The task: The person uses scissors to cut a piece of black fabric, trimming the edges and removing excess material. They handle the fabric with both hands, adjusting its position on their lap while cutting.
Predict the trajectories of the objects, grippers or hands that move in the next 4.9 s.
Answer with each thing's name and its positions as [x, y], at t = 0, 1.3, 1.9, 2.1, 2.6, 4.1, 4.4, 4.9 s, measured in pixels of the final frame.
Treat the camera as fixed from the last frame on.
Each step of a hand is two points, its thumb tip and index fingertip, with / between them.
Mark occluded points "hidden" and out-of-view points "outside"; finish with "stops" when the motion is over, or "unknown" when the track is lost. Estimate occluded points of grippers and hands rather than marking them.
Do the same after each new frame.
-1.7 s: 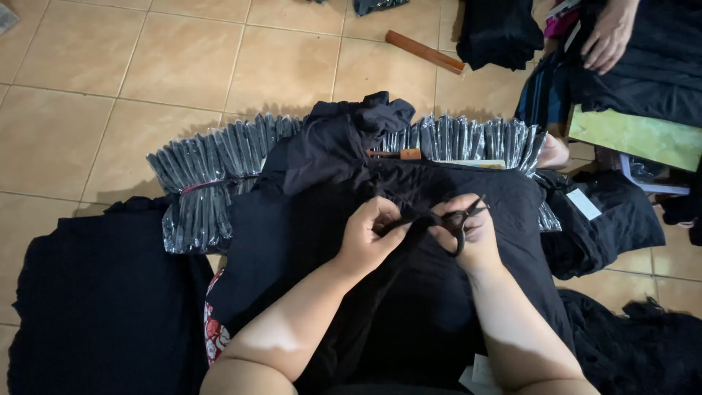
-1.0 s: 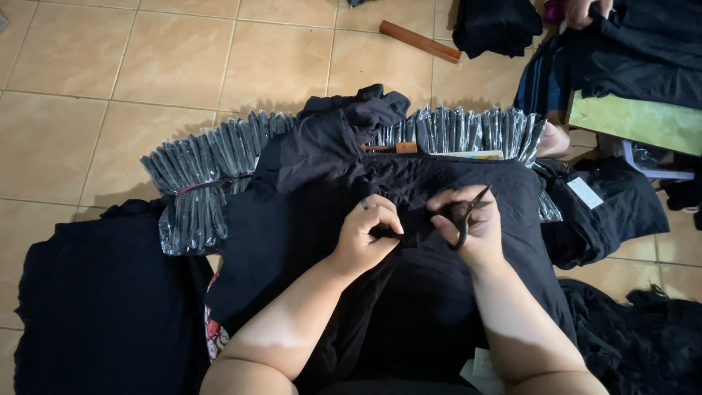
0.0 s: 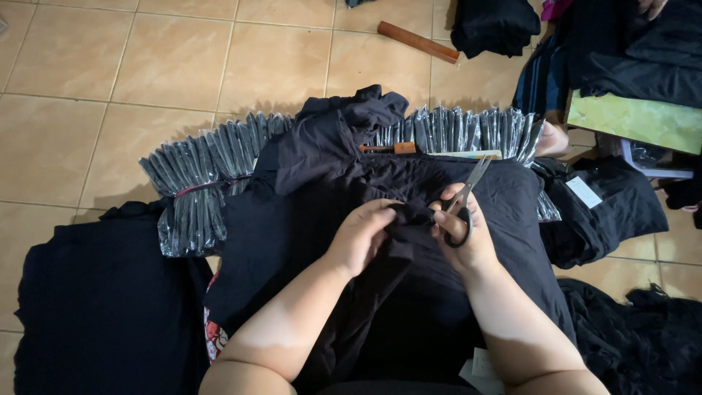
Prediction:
black-handled scissors: [462, 203] [467, 204] [445, 216] [412, 220] [412, 215] [449, 209] [457, 206] [419, 217]
black gathered garment: [417, 236] [419, 240] [405, 234] [393, 236] [391, 240] [409, 237] [413, 237] [394, 237]
left hand: [396, 212]/[409, 210] [417, 235]/[414, 215] [381, 201]/[375, 187] [374, 197]/[366, 183] [390, 206]/[382, 191] [401, 215]/[394, 186] [407, 228]/[410, 203] [374, 199]/[357, 175]
right hand: [436, 213]/[447, 195] [427, 219]/[452, 199] [416, 225]/[435, 190] [404, 242]/[415, 215] [402, 234]/[413, 211] [413, 217]/[429, 192] [426, 211]/[442, 198] [404, 233]/[419, 211]

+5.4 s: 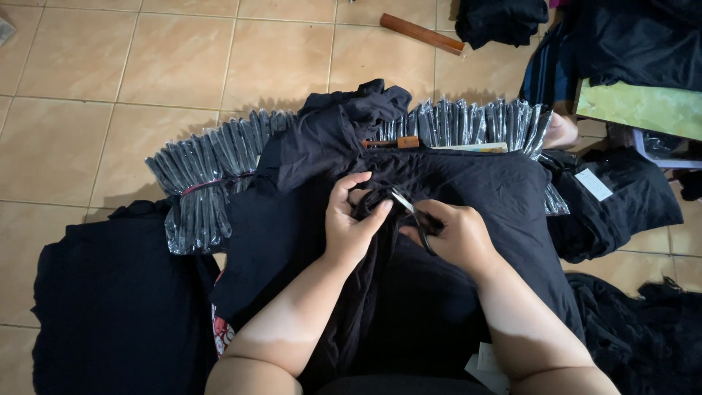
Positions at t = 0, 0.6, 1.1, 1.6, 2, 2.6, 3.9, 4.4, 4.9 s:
black-handled scissors: [415, 217] [415, 217] [417, 216] [456, 200] [450, 206] [455, 218] [460, 197] [459, 186] [440, 185]
black gathered garment: [393, 237] [393, 237] [397, 242] [416, 238] [415, 236] [415, 238] [428, 239] [424, 242] [422, 239]
left hand: [391, 207]/[370, 178] [390, 208]/[377, 183] [394, 211]/[385, 182] [406, 220]/[399, 198] [394, 210]/[398, 202] [405, 220]/[406, 221] [425, 244]/[422, 233] [377, 242]/[407, 266] [417, 219]/[403, 199]
right hand: [405, 231]/[415, 209] [406, 236]/[417, 210] [407, 232]/[417, 208] [422, 212]/[438, 189] [418, 218]/[434, 201] [420, 220]/[435, 207] [432, 203]/[443, 190] [428, 186]/[434, 175] [415, 196]/[425, 181]

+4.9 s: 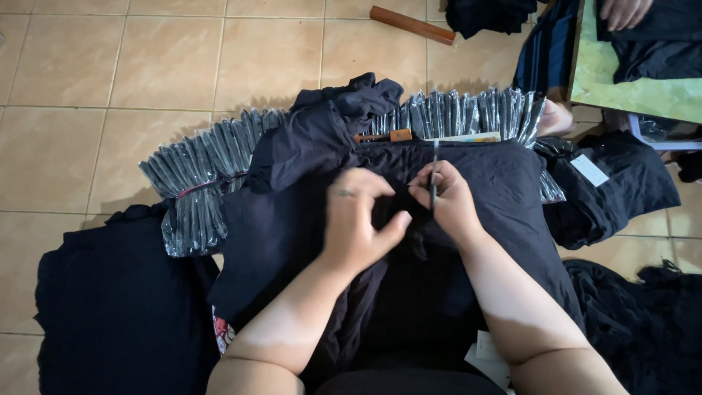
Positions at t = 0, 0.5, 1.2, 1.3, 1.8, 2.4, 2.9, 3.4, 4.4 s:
black-handled scissors: [434, 178] [462, 177] [458, 197] [458, 197] [489, 178] [479, 171] [475, 184] [422, 234] [419, 217]
black gathered garment: [417, 233] [408, 227] [407, 229] [407, 229] [405, 226] [405, 229] [397, 234] [398, 243] [392, 239]
left hand: [409, 213]/[395, 193] [376, 191]/[376, 186] [385, 217]/[375, 216] [384, 223]/[376, 225] [397, 331]/[442, 304] [379, 224]/[340, 152] [374, 235]/[328, 156] [396, 231]/[403, 192] [385, 207]/[374, 195]
right hand: [409, 190]/[419, 174] [432, 179]/[449, 166] [419, 209]/[443, 191] [420, 211]/[444, 192] [472, 181]/[472, 165] [456, 168]/[464, 159] [439, 194]/[454, 175] [401, 219]/[406, 217] [409, 222]/[419, 205]

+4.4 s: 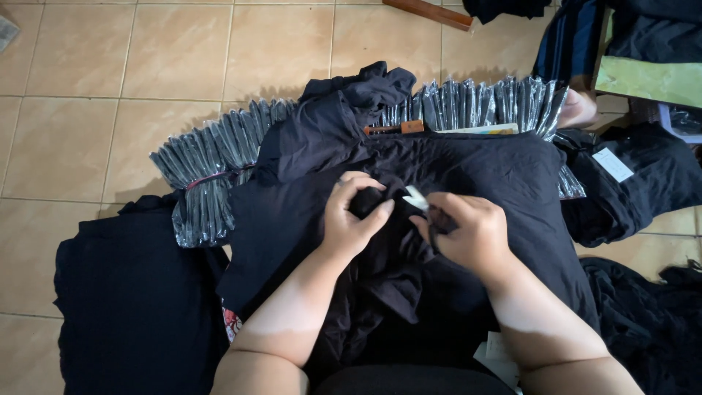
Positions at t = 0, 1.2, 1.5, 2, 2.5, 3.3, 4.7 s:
black-handled scissors: [428, 213] [456, 212] [481, 192] [452, 207] [453, 186] [452, 183] [421, 221]
black gathered garment: [400, 236] [409, 237] [412, 238] [408, 236] [417, 234] [413, 235] [394, 234]
left hand: [393, 202]/[382, 190] [403, 208]/[399, 195] [407, 212]/[406, 199] [398, 205]/[387, 196] [400, 232]/[385, 244] [408, 225]/[412, 197] [378, 199]/[377, 202]
right hand: [418, 218]/[429, 201] [413, 207]/[436, 181] [437, 191]/[454, 188] [409, 210]/[428, 193] [446, 196]/[423, 185] [428, 204]/[436, 181] [410, 233]/[418, 208]

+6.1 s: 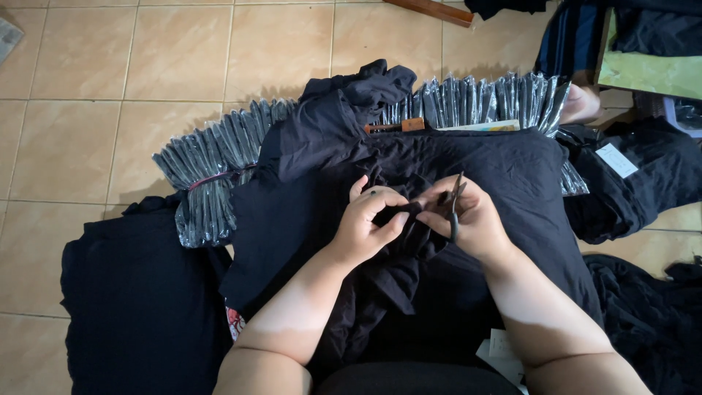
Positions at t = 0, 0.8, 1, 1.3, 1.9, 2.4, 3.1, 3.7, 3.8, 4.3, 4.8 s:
black-handled scissors: [455, 204] [442, 213] [463, 189] [478, 186] [406, 218] [410, 214] [435, 199] [463, 204] [470, 206] [440, 250] [470, 202]
black gathered garment: [414, 236] [413, 239] [414, 236] [413, 232] [394, 243] [397, 244] [406, 234] [406, 230] [403, 233] [397, 220] [406, 223]
left hand: [408, 214]/[407, 206] [404, 204]/[406, 213] [402, 206]/[407, 214] [380, 199]/[383, 202] [377, 202]/[372, 209] [385, 201]/[384, 206] [393, 218]/[347, 230] [405, 239]/[406, 169] [401, 245]/[399, 177] [413, 242]/[397, 167] [416, 235]/[382, 161]
right hand: [418, 219]/[430, 197] [411, 219]/[423, 205] [429, 205]/[441, 191] [445, 180]/[462, 163] [403, 230]/[408, 209] [405, 230]/[410, 208] [418, 209]/[428, 204] [429, 237]/[439, 201] [432, 233]/[445, 200] [406, 248]/[421, 242] [430, 201]/[447, 195]

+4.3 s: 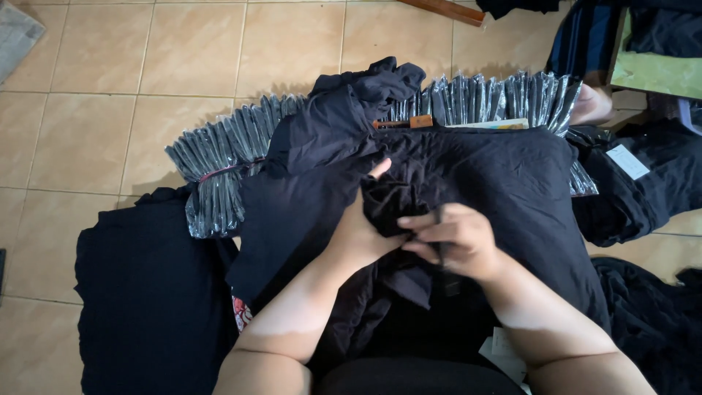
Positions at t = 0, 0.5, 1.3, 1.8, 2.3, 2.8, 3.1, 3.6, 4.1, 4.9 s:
black-handled scissors: [442, 247] [474, 199] [536, 147] [506, 146] [497, 139] [462, 164] [447, 196] [471, 170] [461, 169] [468, 190]
black gathered garment: [399, 217] [409, 220] [443, 235] [429, 223] [423, 211] [415, 203] [420, 227] [420, 228] [406, 227] [413, 230]
left hand: [415, 239]/[400, 164] [418, 232]/[385, 158] [420, 274]/[433, 203] [400, 105]/[363, 61] [366, 93]/[353, 74] [367, 178]/[360, 104] [394, 238]/[398, 150] [381, 167]/[356, 135] [373, 168]/[343, 136] [385, 176]/[358, 136]
right hand: [408, 245]/[423, 238] [433, 199]/[450, 192] [522, 139]/[534, 130] [488, 138]/[496, 129] [474, 138]/[487, 124] [447, 157]/[448, 138] [425, 198]/[433, 179] [446, 181]/[449, 159] [438, 178]/[438, 164] [438, 203]/[455, 175]

